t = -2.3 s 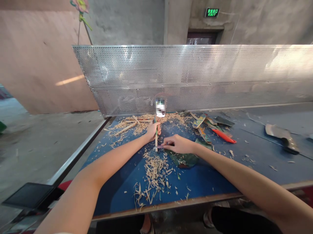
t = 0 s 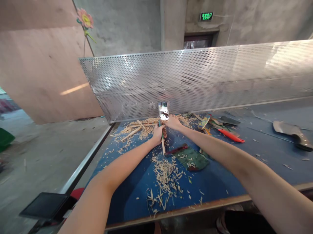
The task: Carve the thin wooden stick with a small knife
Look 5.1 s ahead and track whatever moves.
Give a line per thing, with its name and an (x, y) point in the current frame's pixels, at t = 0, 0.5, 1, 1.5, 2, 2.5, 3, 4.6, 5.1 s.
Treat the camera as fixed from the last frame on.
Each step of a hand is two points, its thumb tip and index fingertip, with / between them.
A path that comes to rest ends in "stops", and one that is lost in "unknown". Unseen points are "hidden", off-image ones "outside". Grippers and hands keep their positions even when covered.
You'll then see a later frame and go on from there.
small knife with dark red handle: (177, 150) (177, 150) (177, 150) (177, 150) (177, 149) (175, 139) (173, 140) (171, 146) (173, 140)
right hand: (163, 122)/(167, 118) (159, 117)/(167, 111) (161, 116)/(169, 111) (173, 135)/(174, 137) (178, 148)/(179, 148) (174, 142)/(170, 140) (172, 141)/(168, 141) (170, 145)/(171, 148) (171, 141)/(170, 140)

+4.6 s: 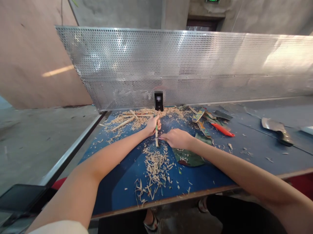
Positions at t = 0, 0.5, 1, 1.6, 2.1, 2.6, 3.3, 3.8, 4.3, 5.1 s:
small knife with dark red handle: (163, 138) (166, 132) (167, 137) (168, 133) (165, 144) (166, 132) (162, 140) (164, 131) (163, 136) (163, 143)
left hand: (163, 114)/(158, 119) (162, 115)/(158, 119) (163, 115)/(158, 119) (161, 112)/(158, 118) (159, 111)/(158, 118) (157, 111)/(160, 116) (156, 109)/(157, 118) stops
right hand: (162, 138)/(163, 140) (163, 133)/(162, 132) (164, 141)/(168, 144) (165, 134)/(166, 136) (162, 142)/(165, 146) (165, 134)/(161, 133) (161, 140)/(161, 144) (162, 132)/(160, 133) (162, 138)/(161, 141) (164, 141)/(164, 144)

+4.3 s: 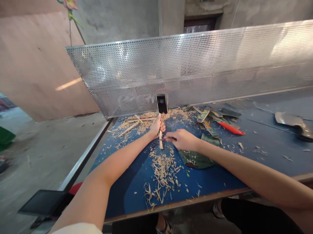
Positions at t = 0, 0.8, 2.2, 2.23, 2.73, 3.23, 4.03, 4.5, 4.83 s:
small knife with dark red handle: (168, 138) (169, 145) (170, 134) (170, 134) (170, 140) (174, 151) (169, 134) (171, 151) (171, 137)
left hand: (160, 112)/(162, 121) (161, 111)/(162, 120) (167, 118)/(163, 123) (167, 118)/(163, 123) (167, 116)/(163, 123) (167, 116)/(163, 122) (165, 117)/(162, 122) (165, 116)/(161, 122) (163, 116)/(161, 121)
right hand: (167, 140)/(166, 143) (170, 143)/(170, 147) (167, 134)/(166, 135) (167, 134)/(166, 135) (169, 141)/(172, 146) (173, 149)/(176, 152) (169, 135)/(167, 137) (172, 147)/(173, 151) (170, 137)/(170, 139)

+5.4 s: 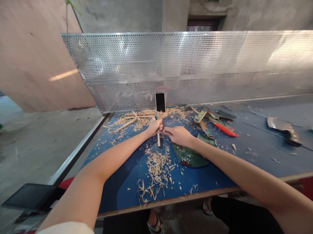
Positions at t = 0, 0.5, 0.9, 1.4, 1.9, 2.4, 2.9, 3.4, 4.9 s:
small knife with dark red handle: (167, 132) (166, 146) (165, 137) (169, 136) (166, 134) (164, 143) (167, 134) (166, 139) (166, 136)
left hand: (166, 118)/(159, 120) (165, 116)/(159, 119) (163, 113)/(158, 119) (158, 111)/(156, 119) (163, 112)/(159, 119) (160, 110)/(158, 118) (163, 117)/(157, 121) (160, 117)/(156, 120) (161, 111)/(157, 118)
right hand: (165, 133)/(163, 133) (167, 144)/(168, 149) (165, 138)/(164, 140) (168, 138)/(166, 141) (166, 135)/(164, 136) (163, 143)/(166, 147) (165, 134)/(165, 137) (165, 141)/(170, 144) (164, 138)/(167, 142)

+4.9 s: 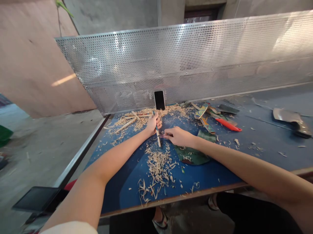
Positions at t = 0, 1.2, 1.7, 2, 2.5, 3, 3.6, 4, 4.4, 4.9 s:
small knife with dark red handle: (166, 135) (167, 138) (173, 129) (172, 132) (170, 133) (169, 135) (168, 138) (166, 140) (168, 142) (165, 143)
right hand: (164, 137)/(167, 141) (164, 140)/(168, 143) (170, 132)/(172, 135) (168, 133)/(168, 135) (167, 134)/(166, 135) (166, 137)/(167, 138) (166, 139)/(167, 142) (164, 142)/(169, 146) stops

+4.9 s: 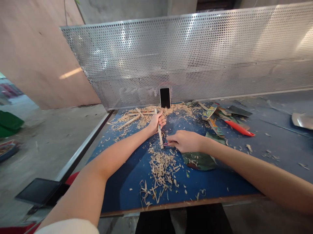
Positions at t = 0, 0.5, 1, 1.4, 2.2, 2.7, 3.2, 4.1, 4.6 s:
small knife with dark red handle: (170, 143) (181, 161) (174, 135) (169, 136) (172, 139) (167, 140) (168, 145) (171, 137) (171, 138)
right hand: (169, 144)/(175, 148) (179, 156)/(187, 154) (171, 136)/(170, 137) (168, 138)/(169, 139) (169, 141)/(171, 144) (168, 141)/(170, 144) (168, 145)/(169, 147) (171, 138)/(168, 140) (168, 139)/(169, 142)

